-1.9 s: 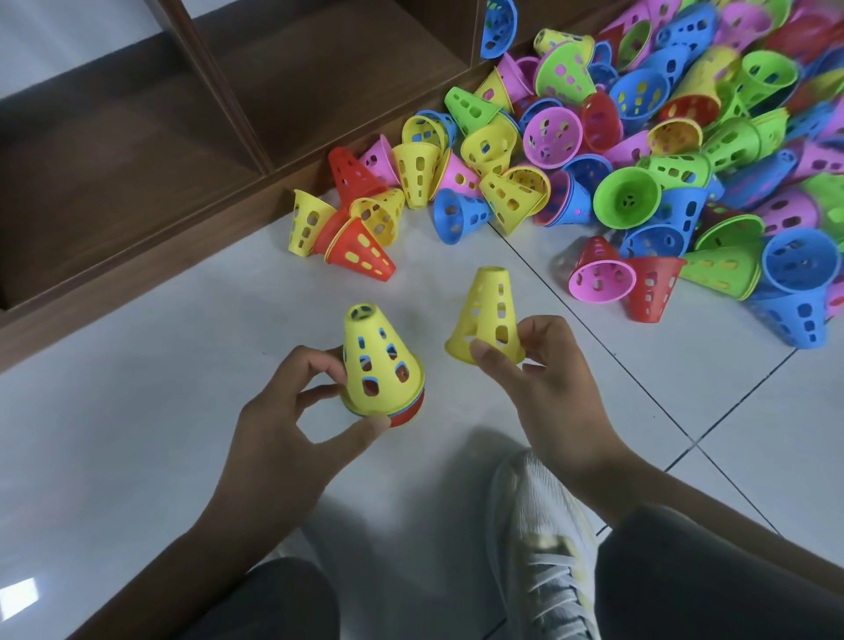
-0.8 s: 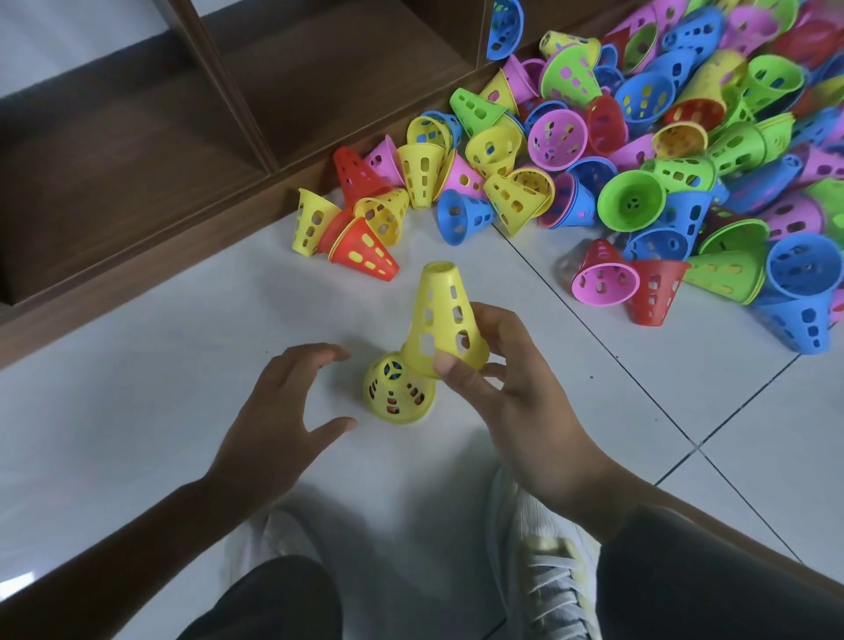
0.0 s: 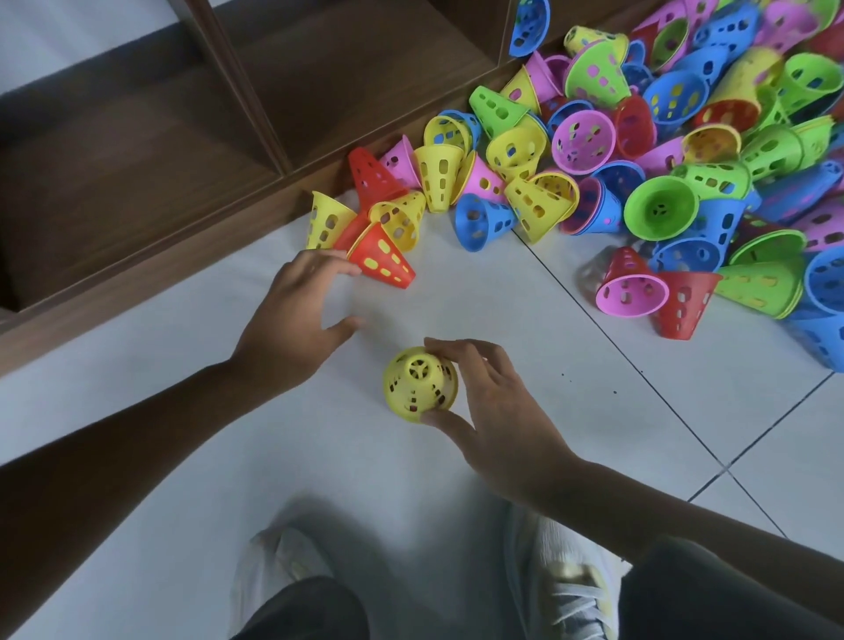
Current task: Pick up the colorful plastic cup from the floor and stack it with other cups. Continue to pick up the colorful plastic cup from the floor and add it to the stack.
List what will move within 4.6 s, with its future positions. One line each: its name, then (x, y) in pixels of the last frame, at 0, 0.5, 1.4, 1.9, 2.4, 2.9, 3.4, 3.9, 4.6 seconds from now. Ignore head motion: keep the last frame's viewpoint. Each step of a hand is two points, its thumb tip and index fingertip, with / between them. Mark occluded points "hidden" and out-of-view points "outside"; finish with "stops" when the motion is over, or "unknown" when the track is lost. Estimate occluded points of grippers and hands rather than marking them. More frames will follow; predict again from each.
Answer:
yellow perforated cup: (419, 383) (419, 336) (427, 336) (427, 336) hidden hidden hidden hidden hidden
red cup with yellow cup inside: (380, 257) (380, 257) (388, 250) (461, 289) (413, 329) (421, 340) (419, 343) hidden hidden
red cup with pink cup inside: (629, 285) (629, 285) (629, 285) (629, 285) (590, 308) (533, 305) (449, 235) (419, 341) (420, 338)
left hand: (363, 319)/(358, 272) (368, 297)/(368, 265) (360, 277)/(349, 265) (430, 348)/(402, 315) (427, 367)/(373, 314) (406, 359)/(387, 338) (371, 347)/(355, 332) (333, 331)/(316, 316) (341, 156)/(303, 135)
right hand: (420, 411)/(428, 345) (424, 373)/(435, 306) (617, 326)/(629, 267) (596, 320)/(608, 276) (573, 335)/(607, 303) (551, 297)/(536, 308) (442, 280)/(472, 240) (402, 371)/(412, 303) (477, 174)/(474, 118)

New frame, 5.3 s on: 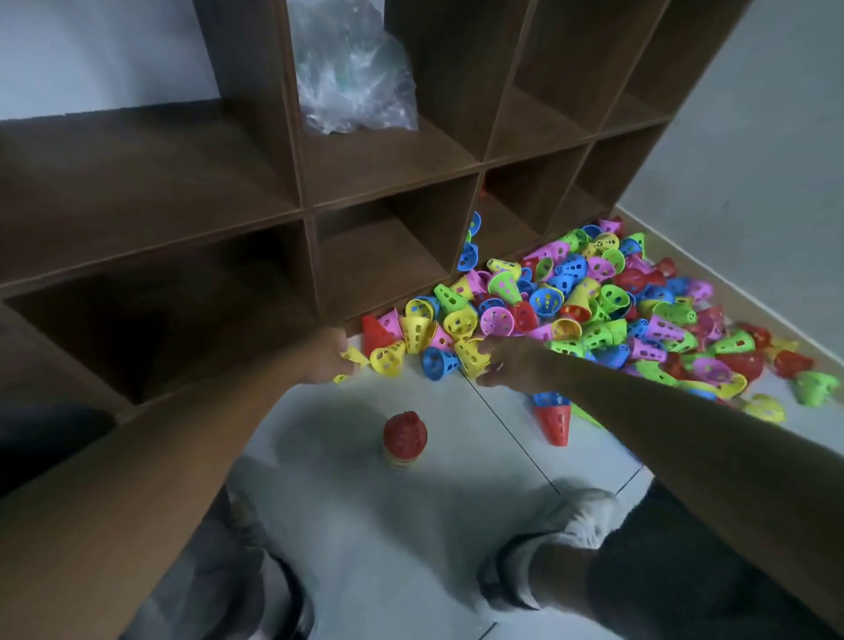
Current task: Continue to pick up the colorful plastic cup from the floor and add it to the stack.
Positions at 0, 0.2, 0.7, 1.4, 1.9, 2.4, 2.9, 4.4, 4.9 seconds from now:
yellow perforated cup: (351, 362) (351, 362) (348, 360) (341, 374) (351, 362) (402, 384) (414, 434) hidden hidden
blue cup with pink cup inside: (502, 359) (502, 359) (502, 359) (504, 351) (507, 335) (494, 350) (483, 382) (392, 436) (409, 421)
left hand: (356, 366)/(342, 354) (358, 364)/(346, 349) (353, 381)/(341, 352) (352, 370)/(340, 351) (394, 361)/(380, 335) (406, 411)/(399, 366) (409, 447)/(415, 412) (355, 392)/(356, 376) (378, 380)/(374, 366)
right hand: (476, 381)/(480, 352) (484, 390)/(495, 366) (491, 370)/(501, 355) (490, 364)/(503, 352) (489, 344)/(518, 327) (480, 352)/(507, 329) (470, 378)/(483, 358) (395, 427)/(402, 406) (391, 397)/(416, 389)

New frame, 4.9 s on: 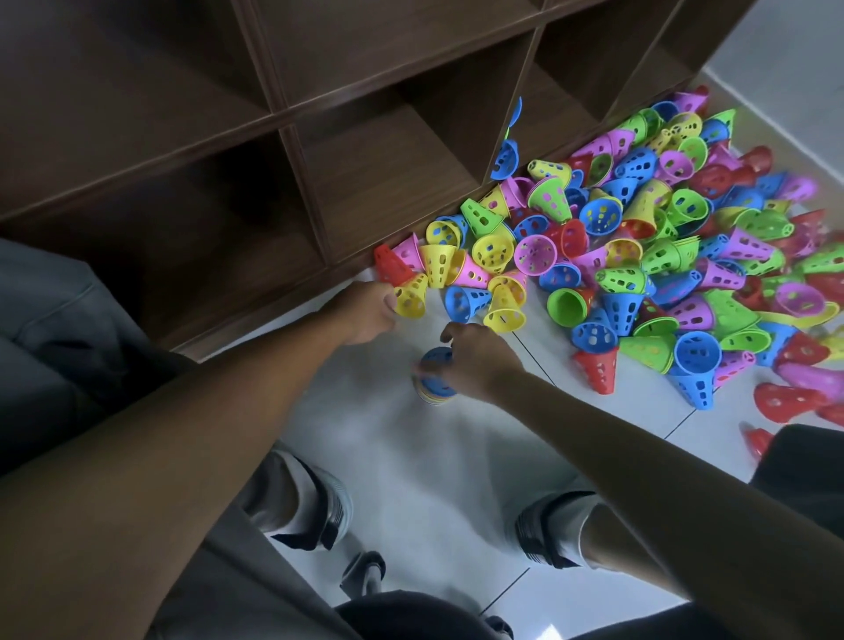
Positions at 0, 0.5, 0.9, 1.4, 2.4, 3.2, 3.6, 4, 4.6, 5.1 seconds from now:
yellow perforated cup: (410, 297) (414, 294) (413, 299) (442, 301) (444, 365) hidden hidden hidden hidden hidden
yellow perforated cup: (504, 310) (504, 311) (507, 316) (512, 301) (467, 318) (444, 371) stops
red perforated cup: (392, 265) (392, 265) (392, 265) (392, 265) (392, 265) (392, 265) (392, 265) (386, 284) (425, 316) (456, 329)
blue perforated cup: (466, 302) (466, 302) (466, 302) (466, 302) (466, 302) (466, 302) (466, 302) (470, 309) (488, 324) (495, 279)
left hand: (400, 331)/(394, 314) (423, 313)/(416, 282) (420, 288)/(416, 288) (425, 291)/(422, 274) (429, 338)/(426, 338) (399, 310)/(390, 293) (408, 314)/(386, 284) (397, 296)/(389, 283) (422, 292)/(406, 288) (441, 305)/(456, 301)
right hand: (417, 359)/(446, 342) (493, 321)/(510, 302) (506, 310)/(515, 307) (541, 305)/(532, 299) (495, 314)/(493, 313) (471, 354)/(465, 355) (473, 325)/(478, 315) (465, 310)/(475, 300) (503, 315)/(501, 312) (523, 302)/(523, 289)

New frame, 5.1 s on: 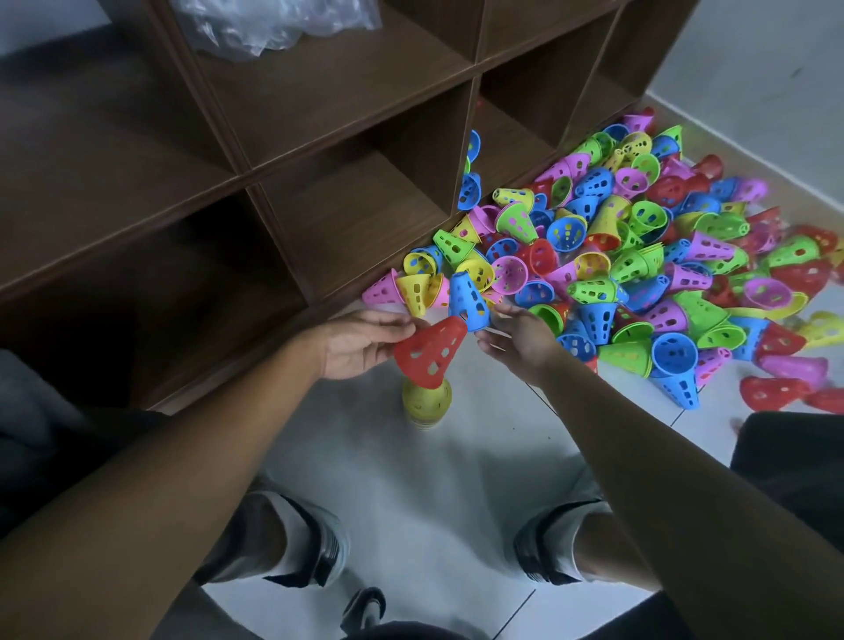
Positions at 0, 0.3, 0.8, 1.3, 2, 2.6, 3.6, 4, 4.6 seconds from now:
red perforated cup: (429, 352) (430, 377) (425, 391) (424, 411) hidden hidden hidden hidden hidden
blue perforated cup: (467, 302) (464, 307) (446, 339) (431, 383) (427, 399) stops
yellow perforated cup: (414, 293) (414, 293) (414, 293) (414, 293) (417, 291) (418, 291) (429, 325) (427, 334) (423, 384)
pink cup with yellow cup inside: (483, 309) (483, 309) (483, 309) (483, 309) (483, 309) (488, 306) (509, 317) (489, 306) (442, 335)
left hand: (412, 331)/(427, 326) (419, 358)/(430, 340) (416, 358)/(419, 354) (398, 348)/(398, 348) (429, 314)/(424, 301) (423, 307)/(421, 297) (419, 300)/(408, 307) (411, 314)/(417, 317) (410, 363)/(408, 370)
right hand: (495, 321)/(493, 309) (489, 318)/(483, 307) (471, 337)/(461, 329) (461, 370)/(448, 367) (474, 324)/(489, 300) (476, 313)/(487, 298) (526, 312)/(526, 315) (511, 313)/(519, 311) (467, 339)/(456, 326)

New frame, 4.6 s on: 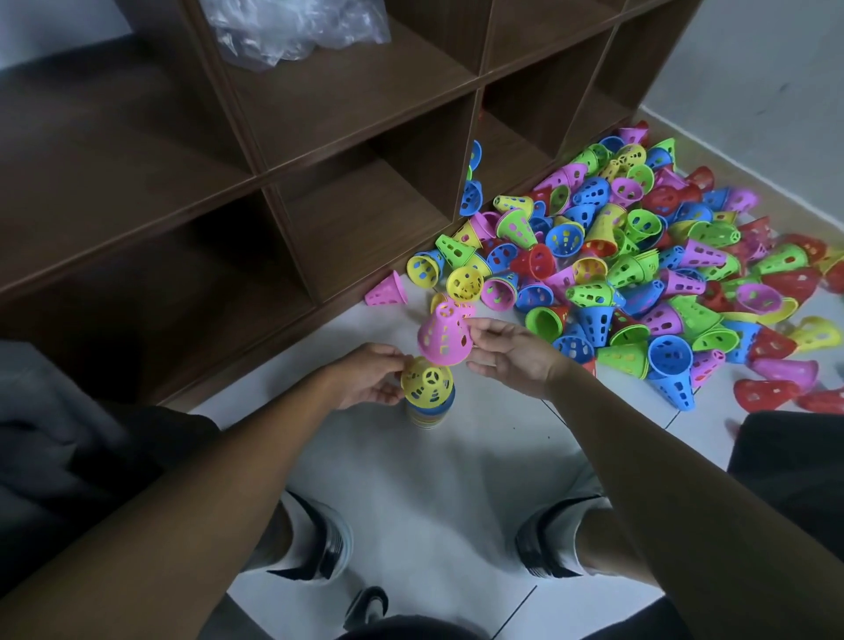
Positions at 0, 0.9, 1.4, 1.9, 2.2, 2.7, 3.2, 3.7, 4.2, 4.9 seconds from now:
yellow perforated cup: (427, 381) (428, 414) hidden hidden hidden hidden hidden hidden hidden hidden
pink cup with yellow cup inside: (446, 334) (433, 385) (431, 392) (431, 392) (431, 392) (431, 392) (431, 392) (431, 392) hidden hidden
pink cup with yellow cup inside: (452, 300) (452, 300) (452, 300) (457, 303) (458, 303) (447, 321) (447, 311) (430, 341) (430, 380) (430, 394)
blue cup with pink cup inside: (498, 292) (498, 292) (498, 292) (498, 292) (501, 283) (499, 316) (501, 317) (479, 289) (452, 314) (444, 349)
left hand: (415, 361)/(413, 368) (400, 334)/(401, 342) (438, 316)/(435, 320) (466, 313)/(463, 306) (467, 312)/(464, 307) (439, 315)/(441, 309) (433, 302)/(426, 292) (416, 333)/(424, 331) (409, 369)/(419, 361) (408, 355)/(409, 358)
right hand: (470, 337)/(460, 325) (455, 372)/(448, 368) (477, 338)/(475, 330) (488, 297)/(518, 280) (490, 295)/(510, 286) (511, 307)/(513, 307) (516, 315)/(527, 307) (501, 304)/(496, 295) (473, 313)/(459, 299) (463, 344)/(448, 334)

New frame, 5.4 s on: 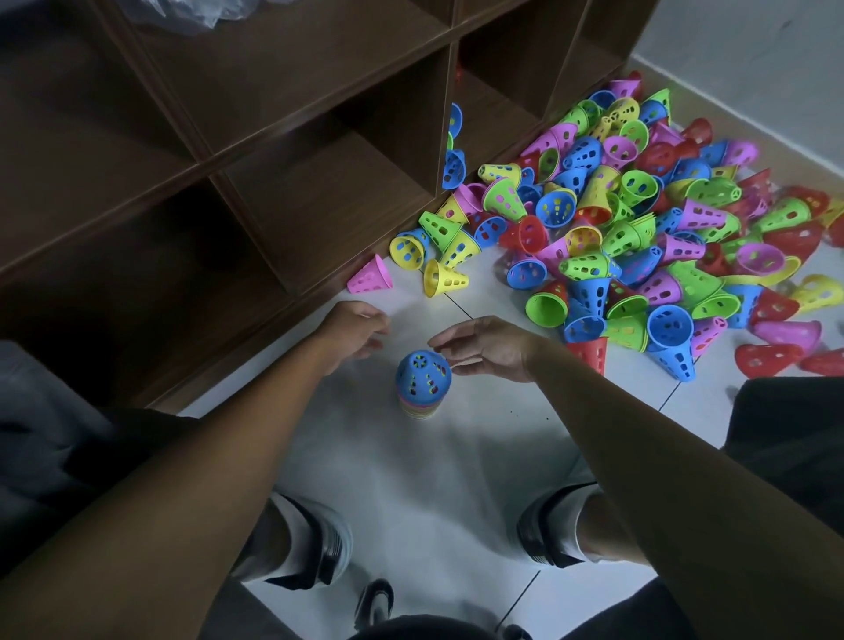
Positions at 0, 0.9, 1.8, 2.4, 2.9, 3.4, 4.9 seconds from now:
pink perforated cup: (371, 276) (375, 272) (363, 294) (379, 300) (390, 282) (392, 246) (433, 383)
yellow perforated cup: (443, 278) (443, 278) (468, 287) (449, 278) (425, 324) (417, 359) hidden
left hand: (387, 318)/(388, 319) (387, 302)/(385, 269) (364, 324)/(367, 290) (372, 323)/(363, 297) (395, 272)/(364, 293) (362, 247)/(377, 268) (422, 357)/(429, 388)
right hand: (448, 355)/(431, 346) (435, 313)/(431, 272) (469, 297)/(482, 288) (470, 270)/(456, 297) (449, 318)/(446, 348) (443, 347)/(443, 373) (457, 372)/(444, 378)

